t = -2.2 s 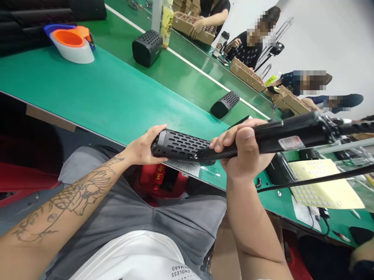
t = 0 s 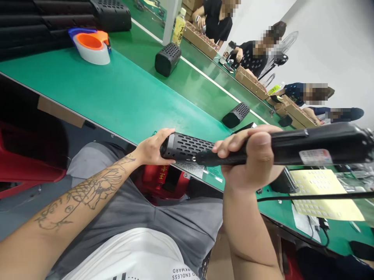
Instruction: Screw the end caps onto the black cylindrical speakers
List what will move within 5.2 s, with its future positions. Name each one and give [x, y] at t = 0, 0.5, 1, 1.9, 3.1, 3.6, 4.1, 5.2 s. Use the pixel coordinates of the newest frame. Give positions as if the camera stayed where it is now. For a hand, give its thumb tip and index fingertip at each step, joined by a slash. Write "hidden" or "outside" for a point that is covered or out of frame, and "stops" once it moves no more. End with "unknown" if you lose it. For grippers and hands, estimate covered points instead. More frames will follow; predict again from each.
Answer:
black electric screwdriver: [280, 149] [223, 124] [216, 120] [301, 136] [281, 160] [271, 157] [295, 152] [272, 145]
black perforated speaker: [190, 149] [185, 146] [183, 147] [189, 150] stops
left hand: [172, 160]/[176, 130] [175, 162]/[177, 130] [175, 162]/[177, 131] [179, 195]/[181, 177] [193, 165]/[207, 143] [194, 165]/[208, 142] [194, 166]/[206, 143] [198, 136]/[193, 129]
right hand: [259, 127]/[250, 137] [193, 110]/[204, 123] [181, 117]/[193, 124] [298, 116]/[289, 129] [266, 151]/[259, 151] [247, 150]/[247, 156] [277, 137]/[270, 145] [247, 129]/[244, 139]

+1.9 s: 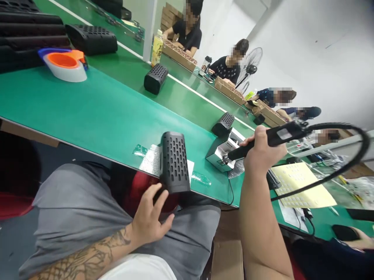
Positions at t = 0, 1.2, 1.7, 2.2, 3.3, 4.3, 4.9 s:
black electric screwdriver: [269, 139] [252, 164] [243, 163] [264, 155] [239, 153] [215, 149] [263, 143]
left hand: [169, 210]/[168, 190] [181, 175]/[193, 151] [182, 175]/[193, 151] [182, 176]/[192, 151] [182, 146]/[178, 139] [183, 147]/[180, 141] [183, 146]/[177, 143]
right hand: [263, 123]/[259, 134] [237, 158]/[234, 158] [222, 158]/[225, 163] [247, 143]/[244, 150] [215, 140]/[217, 148] [183, 149]/[195, 153] [256, 128]/[255, 139]

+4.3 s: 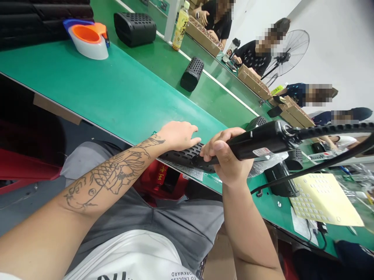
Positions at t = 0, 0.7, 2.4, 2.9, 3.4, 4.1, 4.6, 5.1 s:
black electric screwdriver: [248, 145] [294, 145] [219, 124] [213, 127] [286, 178] [251, 183] [279, 193] [301, 150]
black perforated speaker: [184, 154] [192, 153] hidden hidden [192, 152] [238, 103] [236, 108] [236, 108]
black perforated speaker: [192, 74] [192, 74] [192, 74] [192, 74] [192, 74] [192, 74] [226, 80] [212, 87]
right hand: [210, 140]/[219, 146] [290, 127]/[285, 140] [178, 121]/[191, 126] [172, 133]/[188, 137] outside/[295, 161] [271, 192]/[251, 170] [310, 203]/[274, 182] [309, 145]/[284, 145]

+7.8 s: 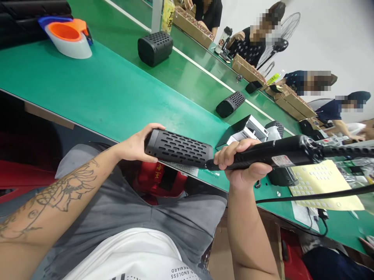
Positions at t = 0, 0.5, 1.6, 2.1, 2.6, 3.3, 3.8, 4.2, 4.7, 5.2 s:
black electric screwdriver: [262, 155] [290, 141] [247, 139] [239, 136] [304, 129] [294, 145] [218, 125] [197, 122] [195, 129] [286, 133]
left hand: [158, 161]/[164, 130] [162, 160]/[166, 131] [163, 161]/[168, 131] [163, 161]/[168, 132] [163, 159]/[167, 131] [163, 160]/[166, 130] [167, 162]/[170, 131] [167, 163]/[170, 132] [167, 161]/[169, 131] [172, 195]/[170, 175]
right hand: [267, 168]/[235, 153] [314, 131]/[286, 134] [264, 141]/[226, 133] [239, 148]/[215, 137] [321, 112]/[292, 118] [329, 137]/[279, 132] [215, 128]/[191, 114] [185, 129]/[179, 123] [181, 142]/[174, 125] [295, 115]/[282, 126]

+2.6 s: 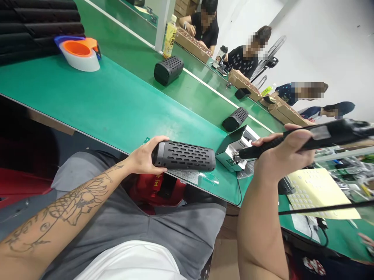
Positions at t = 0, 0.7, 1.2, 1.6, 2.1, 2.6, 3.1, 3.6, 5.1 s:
black electric screwdriver: [295, 141] [287, 156] [219, 139] [201, 136] [198, 142] [280, 143] [281, 157] [282, 176] [276, 151]
black perforated speaker: [185, 156] [184, 155] [180, 154] [178, 155] [176, 155] [181, 159] [184, 162] [183, 156] [183, 157]
left hand: [163, 167]/[168, 140] [163, 168]/[167, 139] [167, 170]/[171, 139] [168, 171]/[171, 141] [168, 169]/[170, 139] [172, 204]/[171, 183] [175, 173]/[198, 156] [184, 168]/[194, 145] [186, 169]/[192, 145]
right hand: [308, 126]/[284, 130] [316, 149]/[273, 143] [217, 143]/[194, 127] [192, 143]/[183, 135] [188, 155]/[178, 136] [287, 128]/[276, 137] [305, 148]/[279, 146] [308, 187]/[258, 159] [292, 138]/[274, 144]

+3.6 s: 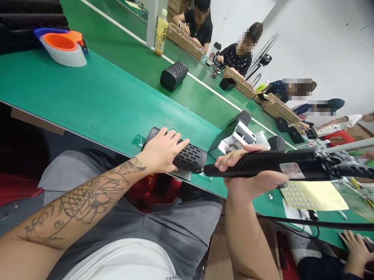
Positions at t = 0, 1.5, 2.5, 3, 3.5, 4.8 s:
black electric screwdriver: [266, 165] [265, 144] [219, 141] [213, 145] [267, 137] [191, 117]
black perforated speaker: [175, 152] [175, 154] [173, 152] [174, 152] [178, 153] [166, 154]
left hand: [176, 165]/[186, 141] [178, 166]/[184, 141] [173, 165]/[181, 141] [173, 163]/[179, 144] [173, 165]/[182, 140] [175, 141]/[175, 139]
right hand: [288, 174]/[244, 150] [280, 129]/[264, 138] [225, 138]/[206, 134] [203, 148]/[198, 141] [276, 124]/[253, 125] [189, 118]/[174, 111]

